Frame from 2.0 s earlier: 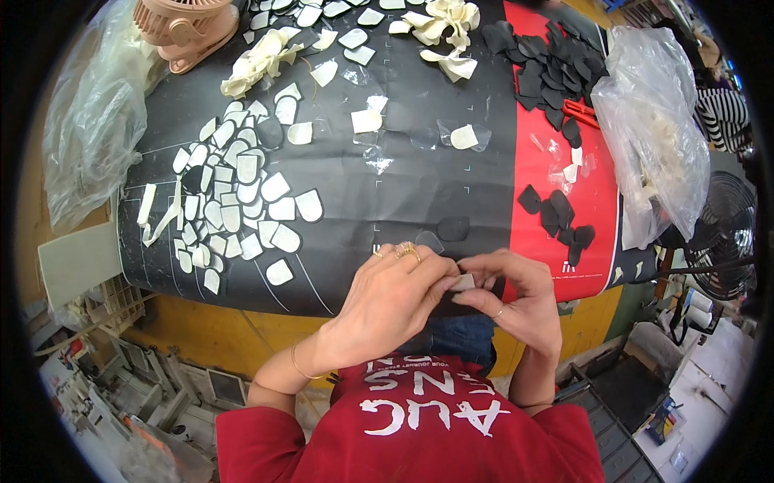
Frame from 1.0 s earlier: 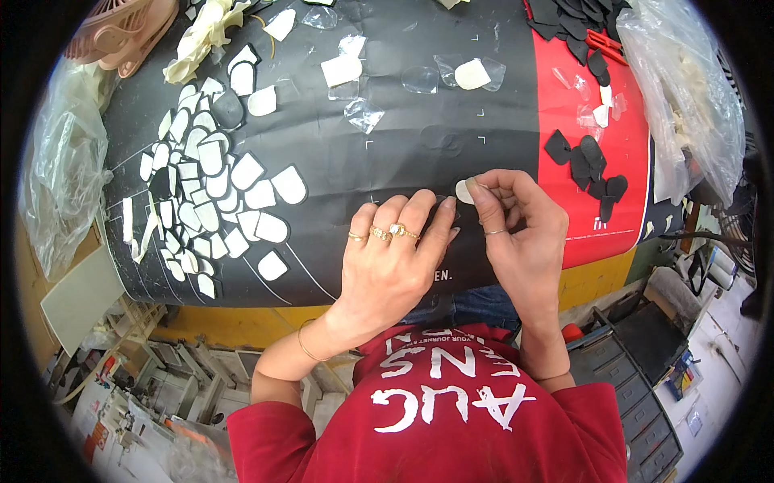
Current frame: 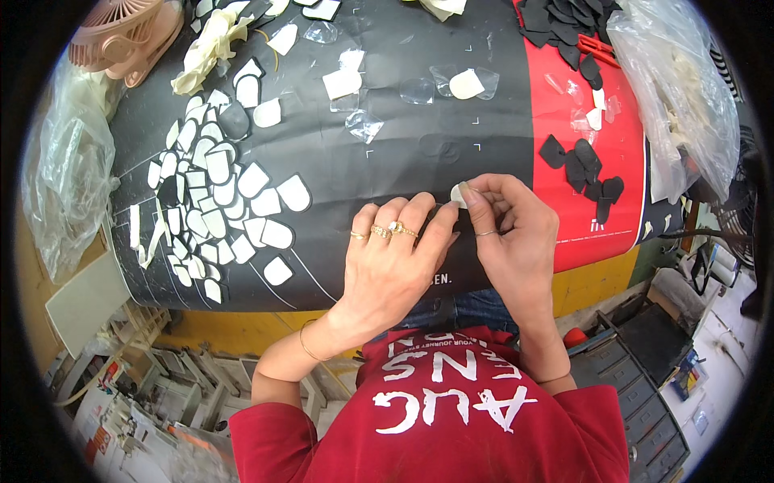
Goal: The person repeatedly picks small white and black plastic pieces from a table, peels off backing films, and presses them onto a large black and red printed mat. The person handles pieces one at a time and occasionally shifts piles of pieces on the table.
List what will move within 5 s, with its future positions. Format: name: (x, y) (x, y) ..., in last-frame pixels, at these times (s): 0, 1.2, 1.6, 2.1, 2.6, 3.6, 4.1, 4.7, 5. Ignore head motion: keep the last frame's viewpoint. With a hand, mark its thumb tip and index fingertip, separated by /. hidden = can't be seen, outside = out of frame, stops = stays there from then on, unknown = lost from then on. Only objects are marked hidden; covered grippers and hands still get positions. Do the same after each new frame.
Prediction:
white plastic piece: (460, 194) (467, 192) (463, 193) (462, 192) (432, 161) hidden hidden hidden hidden
black plastic piece: (457, 202) (464, 196) (462, 197) (461, 194) (431, 165) hidden hidden hidden hidden
black plastic piece: (551, 151) (551, 151) (551, 151) (551, 151) (551, 151) (551, 151) (528, 151) (483, 162) (443, 155)
left hand: (443, 237)/(448, 204) (435, 238)/(436, 206) (433, 239)/(438, 202) (433, 235)/(438, 198) (398, 213)/(409, 171) (280, 235)/(243, 190) unknown
right hand: (469, 193)/(474, 189) (469, 194)/(488, 166) (477, 192)/(510, 144) (480, 203)/(481, 171) (456, 221)/(483, 164) (493, 200)/(505, 181) (521, 153)/(529, 133) (534, 165)/(548, 146) (567, 173)/(587, 151)

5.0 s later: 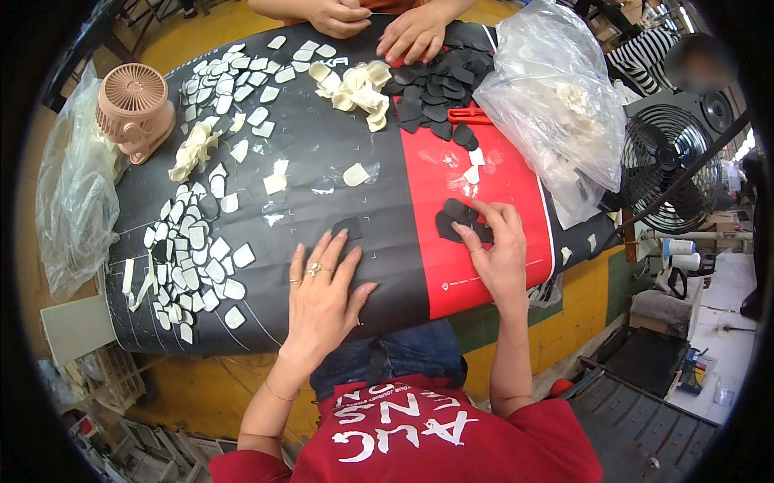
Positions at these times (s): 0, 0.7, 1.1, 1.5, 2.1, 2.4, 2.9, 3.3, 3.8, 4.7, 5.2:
black plastic piece: (347, 228) (341, 231) (341, 231) (341, 231) (341, 231) (341, 231) (341, 231) (334, 229) (298, 240) stops
black plastic piece: (466, 217) (400, 262) (371, 279) (366, 289) (391, 223) (378, 216) stops
black plastic piece: hidden (402, 266) (373, 286) (366, 294) (395, 319) (373, 306) (382, 287) (372, 253) (370, 239) stops
black plastic piece: hidden (421, 229) (421, 229) (421, 229) (421, 229) (421, 229) (421, 229) (421, 229) (419, 239) (332, 228) (324, 199)
left hand: (367, 285)/(356, 251) (412, 282)/(416, 251) (385, 306)/(377, 311) (373, 308)/(369, 303) (383, 329)/(393, 314) (374, 313)/(381, 304) (379, 302)/(383, 297) (346, 263)/(338, 238) (352, 280)/(350, 260) (371, 307)/(373, 298) (379, 282)/(380, 257)
right hand: (462, 226)/(478, 203) (417, 274)/(416, 250) (394, 301)/(380, 278) (385, 292)/(377, 278) (412, 220)/(412, 212) (414, 216)/(418, 204) (399, 281)/(398, 271) (383, 253)/(388, 239) (421, 248)/(434, 224) (352, 222)/(345, 203) (415, 260)/(426, 240)

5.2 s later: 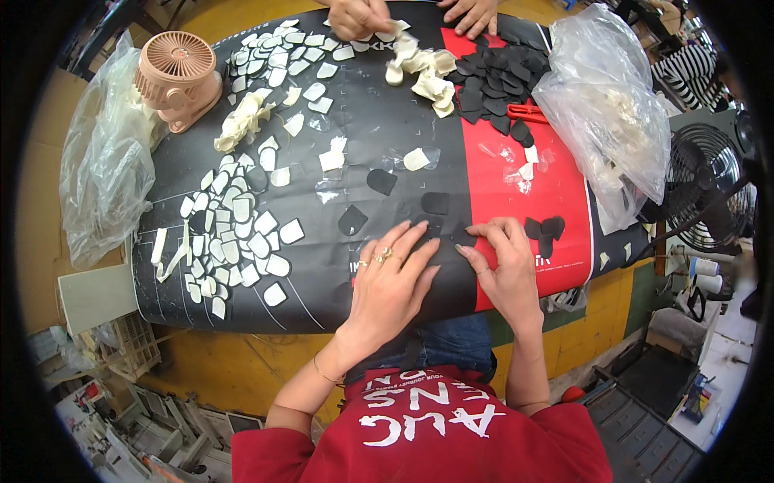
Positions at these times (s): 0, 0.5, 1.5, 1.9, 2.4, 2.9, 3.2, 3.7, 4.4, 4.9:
black plastic piece: (463, 238) (440, 243) (430, 313) (394, 366) (437, 291) (428, 279) (410, 256) (380, 235) stops
black plastic piece: hidden hidden hidden hidden hidden (547, 248) (547, 248) (546, 243) (469, 288) (459, 299)
left hand: (428, 269)/(432, 244) (419, 256)/(419, 236) (415, 298)/(420, 290) (265, 273)/(259, 268) (395, 316)/(387, 293) (422, 284)/(412, 279) (407, 284)/(402, 259) (353, 281)/(347, 267) (448, 285)/(451, 277) (436, 289)/(436, 284)
right hand: (464, 251)/(477, 231) (451, 256)/(459, 240) (443, 314)/(443, 301) (416, 348)/(413, 338) (454, 286)/(454, 262) (441, 271)/(443, 258) (428, 256)/(431, 242) (539, 251)/(552, 241) (481, 277)/(474, 271) (496, 273)/(490, 274)

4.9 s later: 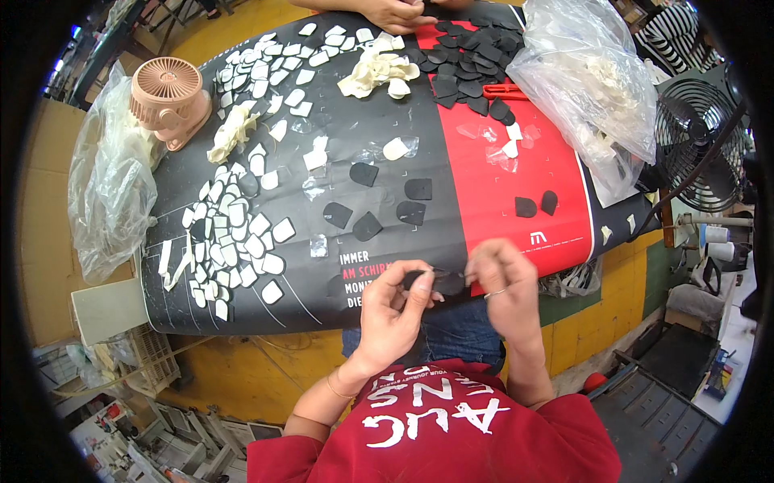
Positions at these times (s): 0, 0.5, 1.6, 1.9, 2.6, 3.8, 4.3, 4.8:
black plastic piece: (449, 283) (439, 284) (433, 276) (433, 269) (440, 275) (473, 176) stops
black plastic piece: (415, 280) (406, 291) (412, 297) (412, 292) (411, 281) (443, 236) stops
left hand: (425, 275)/(427, 270) (423, 286)/(425, 272) (427, 284)/(428, 271) (425, 284)/(426, 270) (425, 278)/(422, 244) (422, 282)/(430, 270) (409, 253)/(408, 247) (393, 236)/(388, 227)
right hand: (486, 254)/(481, 256) (455, 282)/(457, 265) (447, 275)/(446, 265) (451, 238)/(457, 234) (434, 279)/(435, 269) (462, 251)/(457, 224) (466, 208)/(467, 201) (462, 202)/(462, 196)

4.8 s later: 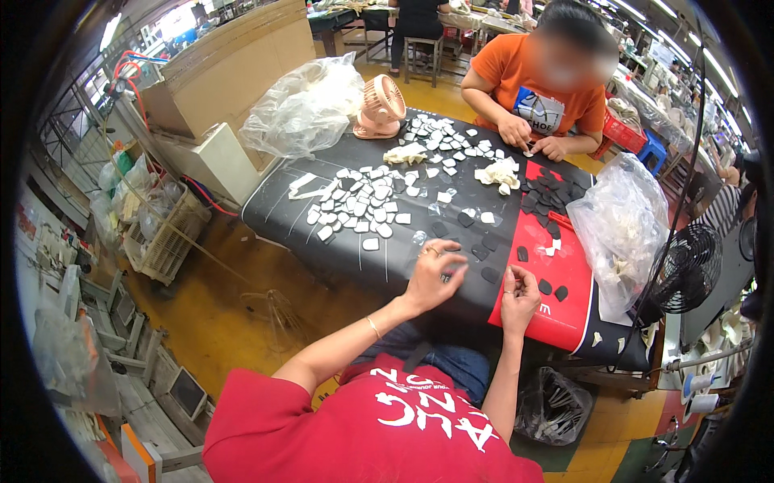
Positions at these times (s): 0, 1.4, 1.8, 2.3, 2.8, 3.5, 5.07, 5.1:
white plastic piece: hidden (506, 297) (494, 290) (489, 295) (487, 289) (485, 286) (481, 297) (480, 301)
black plastic piece: (491, 275) (485, 293) (486, 289) (489, 276) (485, 286) (485, 285) (481, 293) (480, 297)
left hand: (459, 266)/(460, 259) (473, 309)/(483, 293) (465, 306)/(476, 288) (473, 299)/(476, 289) (462, 310)/(476, 294) (463, 309)/(473, 295) stops
right hand: (509, 271)/(510, 270) (507, 298)/(506, 293) (496, 294)/(496, 283) (488, 300)/(493, 285) (495, 288)/(495, 286) (492, 286)/(491, 285) (510, 280)/(530, 267) (512, 278)/(529, 267)

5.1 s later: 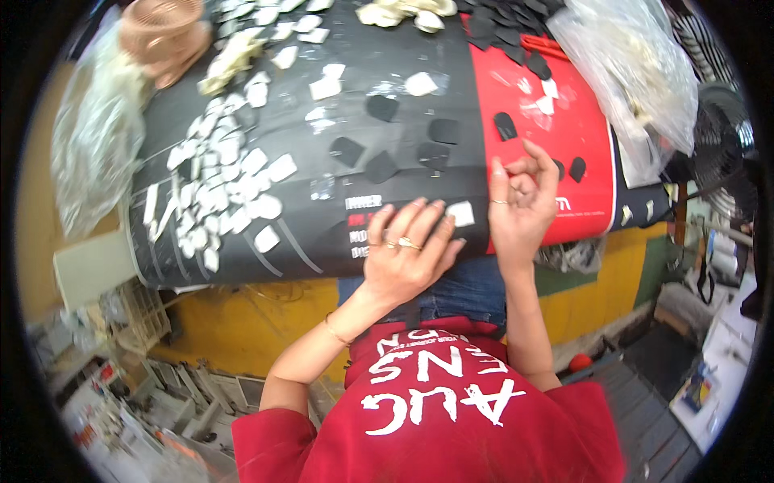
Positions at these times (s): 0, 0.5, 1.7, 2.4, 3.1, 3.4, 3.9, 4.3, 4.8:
white plastic piece: (461, 214) (264, 242) hidden hidden hidden hidden hidden hidden hidden
white plastic piece: (418, 85) (418, 85) (453, 139) (450, 235) (475, 215) (497, 202) (459, 195) (454, 193) (453, 191)
black plastic piece: (433, 155) (433, 155) (433, 155) (433, 155) (433, 155) (439, 183) (452, 199) stops
black plastic piece: (460, 216) (264, 248) hidden hidden hidden hidden hidden hidden hidden
left hand: (448, 239)/(446, 220) (334, 218)/(335, 227) (423, 212)/(408, 171) (436, 237)/(433, 225) (447, 208)/(448, 194) (429, 194)/(424, 182) (434, 224)/(435, 204) stops
right hand: (497, 166)/(520, 141) (490, 161)/(504, 143) (464, 159)/(471, 147) (461, 237)/(459, 220) (479, 219)/(482, 198) (504, 211)/(505, 196) (469, 196)/(468, 188) (461, 193)/(463, 187) (457, 193)/(462, 188)

